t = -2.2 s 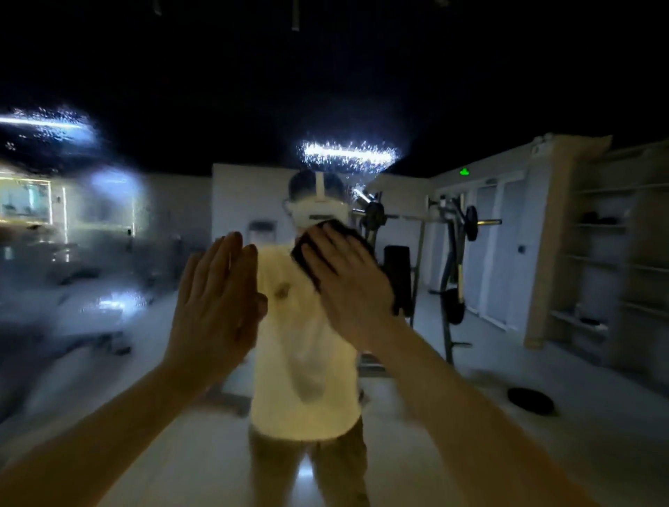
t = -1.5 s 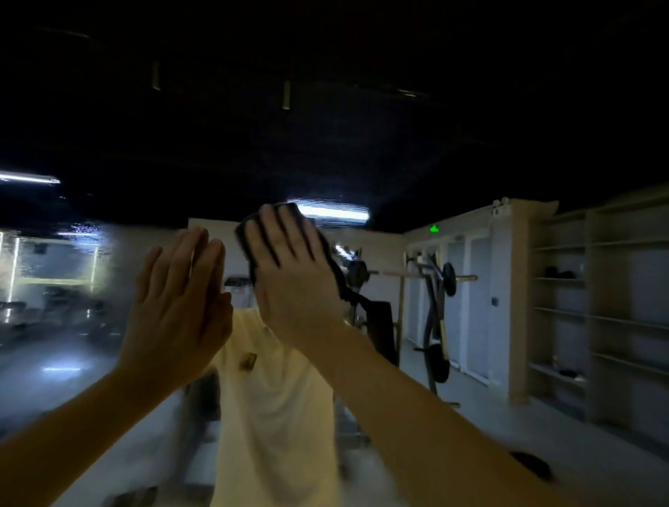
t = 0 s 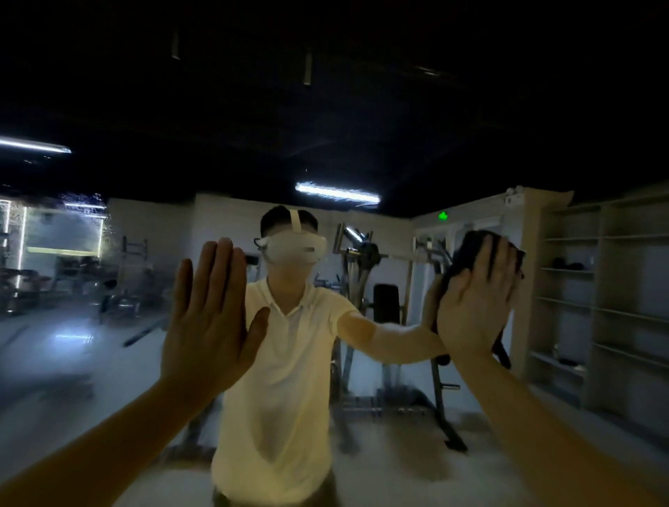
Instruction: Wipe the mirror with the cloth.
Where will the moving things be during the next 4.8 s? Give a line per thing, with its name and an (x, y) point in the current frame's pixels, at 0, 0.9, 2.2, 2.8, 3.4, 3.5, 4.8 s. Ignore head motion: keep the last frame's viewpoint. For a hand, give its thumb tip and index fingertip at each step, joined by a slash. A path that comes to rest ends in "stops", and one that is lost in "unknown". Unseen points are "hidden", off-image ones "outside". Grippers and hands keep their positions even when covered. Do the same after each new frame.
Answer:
black cloth: (481, 272) (355, 324) (444, 427) (259, 468) (420, 506) outside outside
left hand: (263, 307)/(233, 252) (248, 366)/(233, 317) (239, 453)/(199, 400) (196, 487)/(190, 431) outside/(205, 499) outside/(210, 496) outside
right hand: (466, 267)/(487, 242) (341, 349)/(337, 306) (434, 433)/(450, 393) (231, 498)/(238, 444) outside/(421, 479) outside/(457, 495) outside

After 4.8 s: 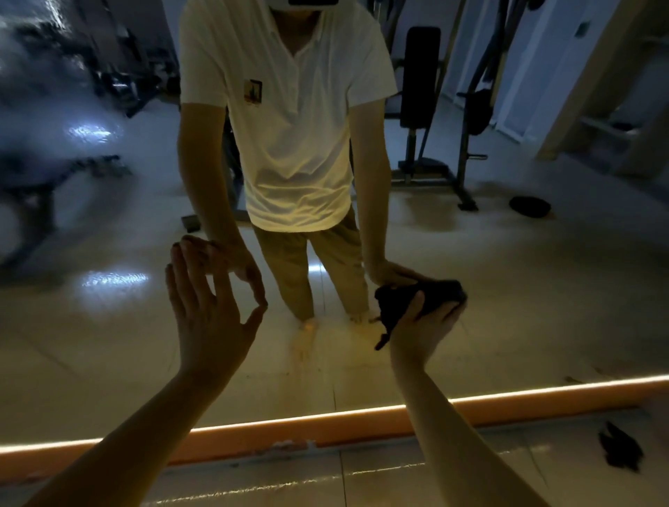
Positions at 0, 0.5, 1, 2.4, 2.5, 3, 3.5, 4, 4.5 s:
black cloth: (414, 302) (413, 277) (411, 246) outside outside outside hidden outside outside

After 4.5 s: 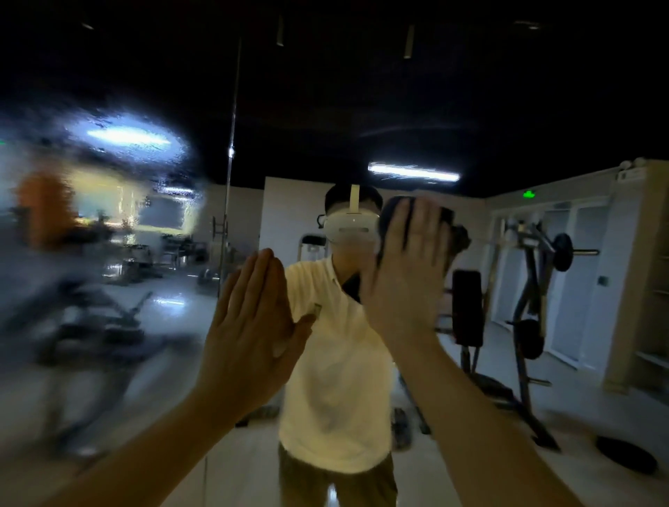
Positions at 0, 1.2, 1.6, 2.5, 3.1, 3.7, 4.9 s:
black cloth: (406, 232) (386, 360) (302, 407) (451, 434) (342, 472) outside outside
left hand: (308, 320)/(273, 265) (298, 424)/(271, 359) (252, 464)/(233, 401) (321, 471)/(278, 406) outside/(262, 452) outside/(267, 451) outside/(277, 491)
right hand: (370, 238)/(410, 200) (364, 371)/(395, 335) (294, 422)/(281, 382) (436, 457)/(458, 425) (337, 504)/(349, 468) outside outside

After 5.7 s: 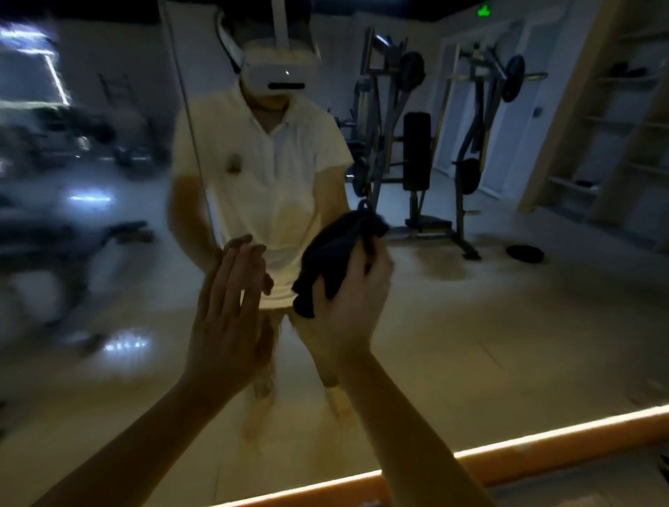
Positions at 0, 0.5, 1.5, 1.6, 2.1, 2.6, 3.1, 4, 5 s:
black cloth: (334, 256) (344, 100) (204, 58) (211, 107) outside (277, 183) (273, 339) (249, 307) outside
left hand: (268, 306)/(257, 255) (231, 244)/(159, 183) (180, 205)/(122, 133) (169, 174)/(106, 99) (162, 172)/(84, 91) (191, 307)/(151, 256) (220, 341)/(169, 303) (186, 345)/(153, 287) outside
right hand: (322, 272)/(357, 235) (342, 151)/(356, 91) (211, 108)/(171, 44) (221, 145)/(174, 103) (187, 63)/outside (282, 219)/(260, 176) (272, 363)/(243, 353) (258, 336)/(226, 317) outside

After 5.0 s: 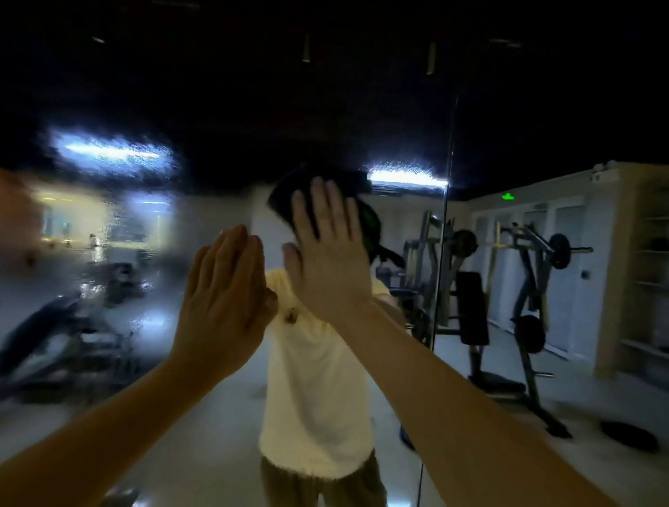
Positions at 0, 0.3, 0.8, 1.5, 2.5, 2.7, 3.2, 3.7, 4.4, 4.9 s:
black cloth: (322, 211) (409, 192) (341, 185) (471, 211) (432, 269) (430, 283) (219, 340) (435, 340) (228, 419) (417, 444)
left hand: (265, 284)/(246, 239) (286, 263)/(259, 214) (294, 266)/(261, 216) (297, 268)/(263, 218) (244, 313)/(210, 263) (243, 312)/(208, 263) (161, 348)/(158, 299) (256, 380)/(231, 330) (174, 450)/(159, 397) (232, 464)/(203, 410)
right hand: (289, 238)/(303, 190) (390, 217)/(402, 173) (308, 209)/(317, 165) (451, 224)/(473, 190) (411, 293)/(429, 255) (405, 294)/(435, 264) (201, 378)/(185, 335) (421, 362)/(432, 324) (223, 456)/(208, 417) (412, 472)/(423, 434)

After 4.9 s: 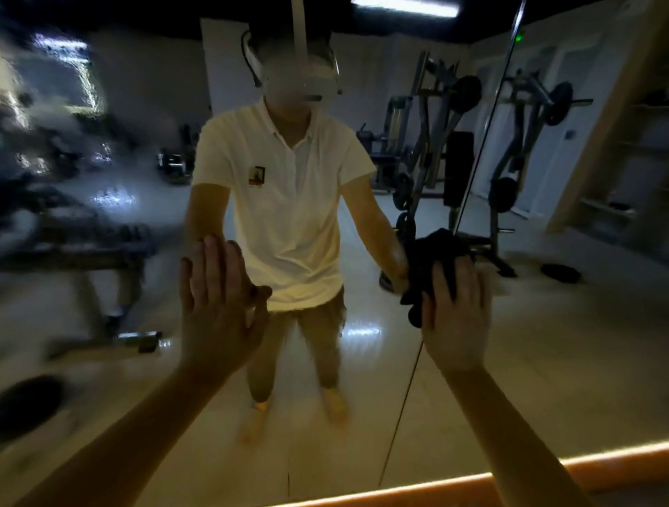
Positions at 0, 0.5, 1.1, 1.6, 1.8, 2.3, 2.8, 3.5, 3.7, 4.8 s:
black cloth: (437, 267) (284, 299) (367, 337) (391, 342) (312, 308) (439, 40) outside outside outside outside
left hand: (263, 292)/(226, 245) (261, 292)/(225, 246) (260, 290)/(223, 248) (262, 290)/(224, 245) (248, 302)/(223, 250) (219, 183)/(198, 117) (203, 160)/(195, 100) outside outside outside
right hand: (430, 288)/(443, 258) (273, 318)/(279, 292) (354, 355)/(378, 319) (374, 358)/(414, 328) (295, 326)/(329, 283) (418, 93)/(472, 14) outside outside outside outside

